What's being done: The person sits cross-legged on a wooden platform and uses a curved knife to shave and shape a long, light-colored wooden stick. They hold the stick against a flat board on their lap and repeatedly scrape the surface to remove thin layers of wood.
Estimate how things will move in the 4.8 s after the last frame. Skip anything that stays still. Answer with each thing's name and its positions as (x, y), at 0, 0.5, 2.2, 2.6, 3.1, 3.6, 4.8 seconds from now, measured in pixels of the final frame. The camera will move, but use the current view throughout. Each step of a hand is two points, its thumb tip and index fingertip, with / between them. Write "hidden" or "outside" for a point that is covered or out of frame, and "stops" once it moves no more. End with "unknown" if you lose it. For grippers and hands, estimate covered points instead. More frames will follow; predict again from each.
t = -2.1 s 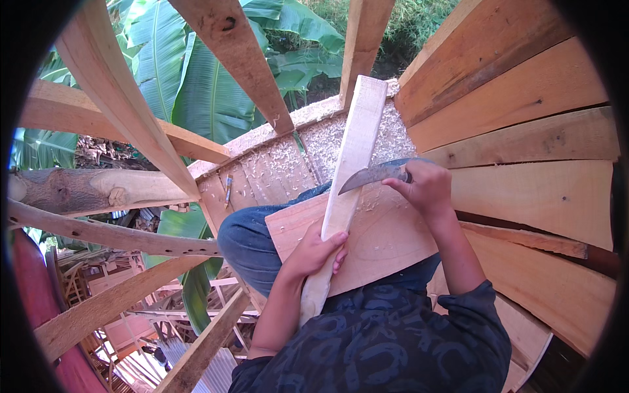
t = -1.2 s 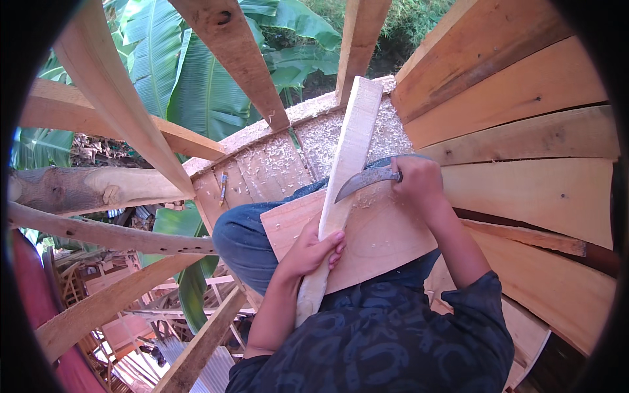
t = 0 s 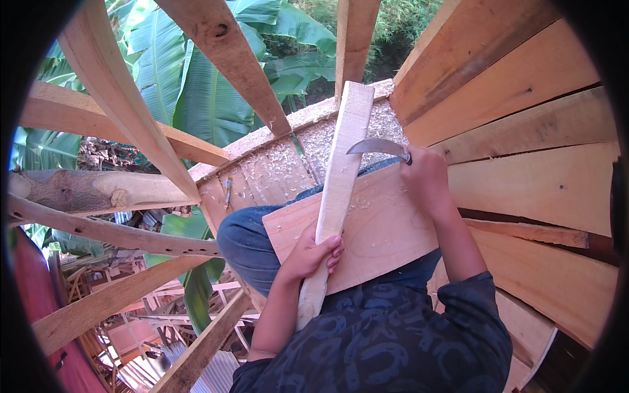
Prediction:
long pale wooden stick: (336, 200) (337, 201) (350, 208) (348, 211) (348, 213) (342, 215) (349, 218)
curved knife: (386, 146) (386, 131) (402, 113) (370, 164) (364, 174) (359, 191) (420, 116)
right hand: (399, 151)/(405, 159) (402, 138)/(405, 140) (415, 132)/(418, 134) (392, 166)/(394, 166) (382, 184)/(392, 181) (380, 198)/(390, 193) (427, 139)/(436, 149)

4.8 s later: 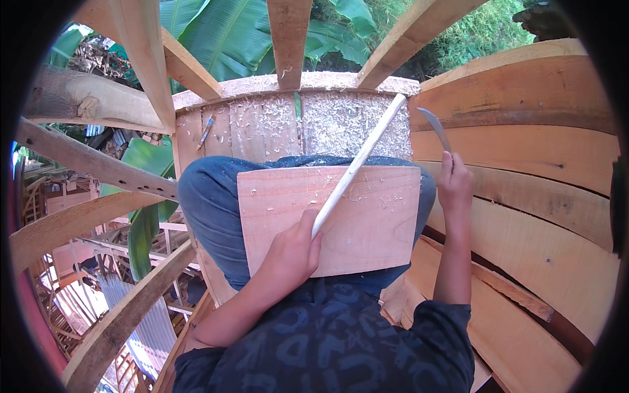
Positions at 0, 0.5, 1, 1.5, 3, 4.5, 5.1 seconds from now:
long pale wooden stick: (331, 203) (329, 200) (329, 200) (329, 200) (332, 199) (337, 215) (338, 217)
curved knife: (439, 131) (379, 156) (366, 169) (366, 167) (371, 151) (362, 199) (366, 206)
left hand: (319, 236)/(315, 210) (320, 234)/(314, 208) (319, 234)/(314, 210) (317, 231)/(315, 210) (320, 230)/(316, 214) (317, 255)/(312, 237) (321, 253)/(314, 234)
right hand: (437, 155)/(441, 168) (393, 169)/(403, 178) (381, 184)/(392, 191) (386, 178)/(397, 187) (386, 165)/(399, 173) (387, 216)/(391, 202) (385, 228)/(392, 216)

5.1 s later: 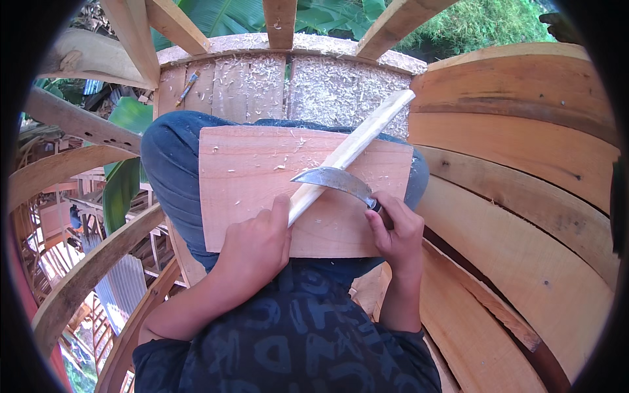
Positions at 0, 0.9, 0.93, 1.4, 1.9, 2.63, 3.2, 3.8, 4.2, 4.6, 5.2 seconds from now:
curved knife: (345, 182) (329, 189) (328, 189) (373, 166) (343, 183) (395, 161) (342, 190) (369, 173) (360, 182) (406, 155) (383, 161)
right hand: (364, 211)/(374, 197) (357, 209)/(368, 198) (357, 210)/(367, 198) (373, 203)/(383, 191) (359, 211)/(371, 201) (392, 199)/(405, 195) (362, 216)/(377, 206) (364, 213)/(378, 205) (384, 204)/(395, 197) (391, 201)/(403, 195) (387, 197)/(396, 191)

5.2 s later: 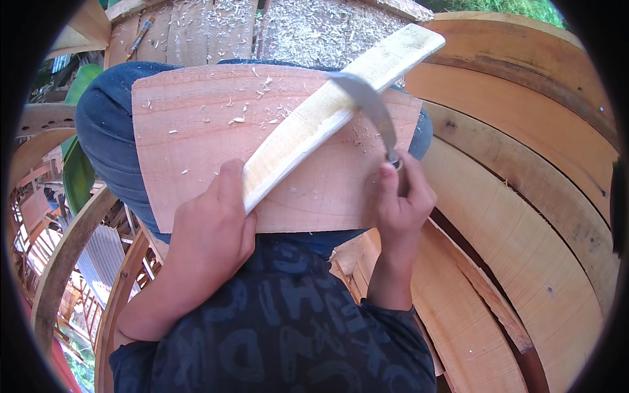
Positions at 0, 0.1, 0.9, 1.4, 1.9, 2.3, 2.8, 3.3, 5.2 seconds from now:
long pale wooden stick: (281, 150) (280, 151) (272, 155) (269, 154) (270, 159) (270, 161) (271, 161) (270, 157) (280, 155)
curved knife: (378, 113) (352, 122) (322, 137) (381, 98) (347, 110) (313, 140) (321, 137) (361, 107) (416, 80)
left hand: (240, 208)/(240, 168) (240, 208)/(240, 169) (243, 207)/(240, 176) (244, 206)/(243, 183) (254, 202)/(249, 187) (253, 206)/(248, 193) (254, 208)/(250, 189) (249, 208)/(250, 191) (248, 212)/(247, 193)
right hand: (382, 159)/(393, 152) (380, 156)/(392, 149) (346, 171)/(366, 159) (376, 150)/(386, 142) (356, 159)/(376, 151) (343, 176)/(362, 165) (362, 164)/(375, 154) (374, 152)/(385, 146) (420, 129)/(423, 133)

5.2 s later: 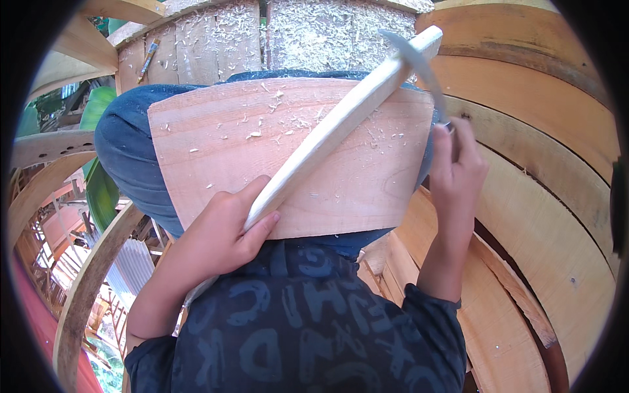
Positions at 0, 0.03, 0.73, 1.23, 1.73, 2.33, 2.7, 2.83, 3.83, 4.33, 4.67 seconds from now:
long pale wooden stick: (301, 162) (301, 162) (290, 138) (277, 151) (278, 155) (284, 154) (278, 155) (285, 154) stops
curved knife: (426, 75) (403, 90) (415, 85) (403, 89) (400, 87) (382, 100) (393, 90) (378, 104) (417, 91) (416, 87) (440, 82)
left hand: (274, 219)/(271, 202) (274, 218)/(272, 201) (232, 222)/(231, 198) (220, 228)/(222, 202) (219, 224)/(224, 205) (224, 222)/(225, 204) stops
right hand: (435, 125)/(439, 128) (424, 131)/(429, 132) (419, 134)/(429, 137) (401, 143)/(414, 141) (393, 146)/(410, 142) (399, 134)/(413, 136) (401, 135)/(415, 141) (398, 139)/(412, 145) (435, 121)/(446, 141) (422, 134)/(430, 151) (427, 133)/(436, 150)

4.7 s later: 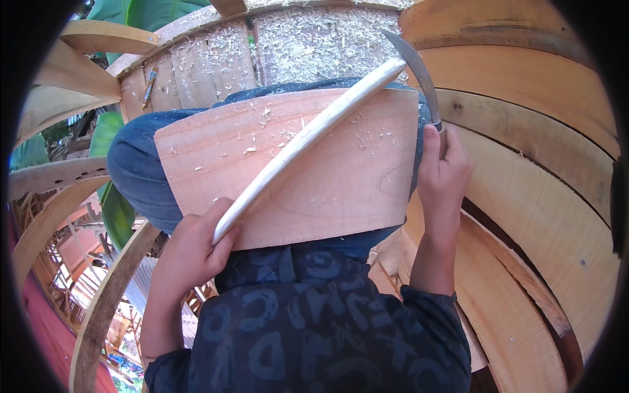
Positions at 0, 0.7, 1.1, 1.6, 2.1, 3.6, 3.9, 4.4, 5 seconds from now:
long pale wooden stick: (280, 162) (283, 165) (285, 164) (277, 170) (261, 183) (262, 179) (264, 181) (271, 188) (265, 185)
curved knife: (423, 77) (422, 92) (406, 90) (401, 84) (388, 81) (343, 110) (386, 94) (426, 99) (374, 120)
left hand: (233, 231)/(231, 217) (232, 234)/(233, 218) (231, 232)/(232, 217) (231, 235)/(231, 219) (221, 250)/(217, 241) (225, 244)/(224, 234) (223, 248)/(224, 236) (223, 247)/(211, 240) (226, 247)/(213, 246)
right hand: (416, 129)/(428, 145) (421, 139)/(429, 152) (412, 137)/(422, 144) (413, 129)/(421, 139) (398, 132)/(412, 141) (373, 142)/(392, 151) (403, 146)/(412, 154) (422, 156)/(428, 157) (383, 165)/(402, 174)

